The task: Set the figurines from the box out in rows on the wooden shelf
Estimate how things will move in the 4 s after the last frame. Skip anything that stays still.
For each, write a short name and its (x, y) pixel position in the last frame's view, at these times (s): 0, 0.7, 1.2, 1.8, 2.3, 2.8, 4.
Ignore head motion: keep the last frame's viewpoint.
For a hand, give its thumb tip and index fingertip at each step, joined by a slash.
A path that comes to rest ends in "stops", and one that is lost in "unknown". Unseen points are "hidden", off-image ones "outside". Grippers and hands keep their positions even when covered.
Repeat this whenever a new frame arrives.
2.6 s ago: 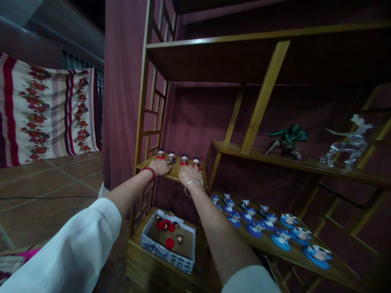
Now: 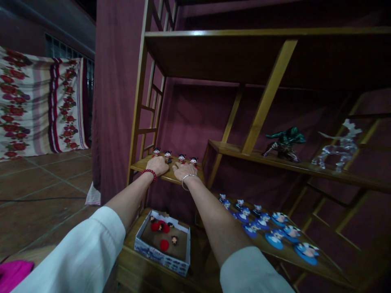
left hand: (166, 166)/(168, 165) (166, 166)/(169, 163) (165, 165)/(167, 164) (165, 163)/(163, 159) (165, 163)/(162, 159) (162, 163)/(163, 161) (166, 177)/(168, 172)
right hand: (174, 165)/(176, 166) (175, 165)/(175, 166) (175, 166)/(174, 167) (176, 167)/(175, 167) (176, 167)/(175, 166) (177, 167)/(176, 168) (180, 172)/(185, 167)

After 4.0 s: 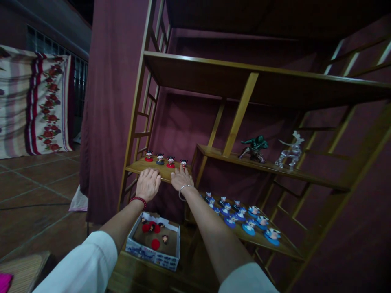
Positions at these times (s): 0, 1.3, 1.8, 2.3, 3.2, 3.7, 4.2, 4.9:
left hand: (160, 177)/(161, 173) (161, 177)/(161, 173) (159, 172)/(160, 171) (167, 167)/(168, 163) (168, 167)/(170, 167) (172, 171)/(175, 168) stops

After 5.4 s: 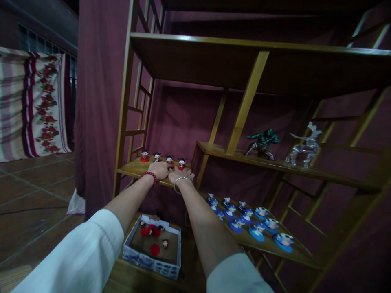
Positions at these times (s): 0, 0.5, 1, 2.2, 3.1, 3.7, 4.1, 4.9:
left hand: (170, 169)/(173, 166) (170, 170)/(172, 169) (170, 170)/(173, 169) (154, 199)/(160, 179) (150, 184)/(152, 177) (153, 167)/(150, 166) (153, 164)/(152, 160) (153, 162)/(150, 162)
right hand: (171, 169)/(177, 168) (171, 169)/(177, 170) (172, 170)/(177, 170) (170, 195)/(172, 180) (172, 201)/(172, 187) (173, 197)/(173, 186) stops

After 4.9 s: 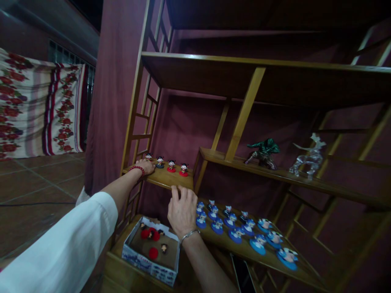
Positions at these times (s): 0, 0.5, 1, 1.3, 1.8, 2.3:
left hand: (156, 165)/(153, 165) (154, 167)/(151, 167) (149, 178)/(152, 174) (145, 196)/(149, 176) (142, 261)/(150, 247) (141, 291)/(147, 268)
right hand: (173, 199)/(172, 187) (173, 201)/(173, 187) (173, 203)/(173, 187) (172, 205)/(172, 188) (166, 228)/(165, 203) (164, 276)/(160, 267)

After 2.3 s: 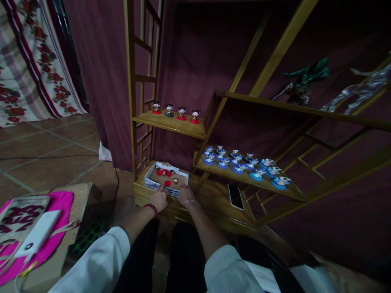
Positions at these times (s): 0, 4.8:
left hand: (165, 201)/(167, 191) (176, 184)/(175, 181)
right hand: (180, 194)/(176, 190) (180, 178)/(178, 175)

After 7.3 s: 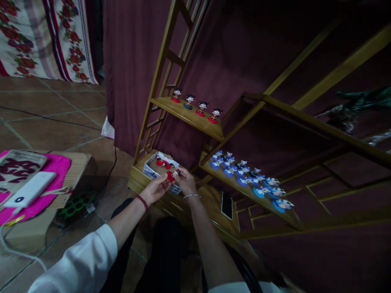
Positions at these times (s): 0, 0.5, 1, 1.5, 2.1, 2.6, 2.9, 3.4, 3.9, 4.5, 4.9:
small black-haired doll figurine: (176, 173) (172, 169) (174, 169) (176, 174) (176, 182) (178, 190) (178, 192) (177, 191) (167, 189) (170, 185) (173, 187)
round red figurine base: (170, 177) (165, 172) (166, 172) (167, 177) (166, 186) (168, 194) (169, 196) (167, 194) (159, 191) (161, 189) (163, 191)
left hand: (168, 176)/(169, 175) (162, 172)/(165, 169) (164, 172)/(167, 168) (165, 177)/(169, 171) (164, 186)/(168, 180) (164, 193)/(168, 188) (166, 196)/(169, 187) (166, 196)/(167, 186) (158, 192)/(159, 184) (157, 189)/(161, 184) (159, 188)/(165, 189)
right hand: (174, 174)/(175, 169) (170, 171)/(170, 165) (171, 171)/(171, 164) (172, 177)/(173, 168) (174, 187)/(169, 179) (174, 194)/(168, 186) (174, 196)/(168, 190) (173, 196)/(167, 190) (165, 192)/(158, 190) (165, 190)/(158, 182) (168, 193)/(163, 186)

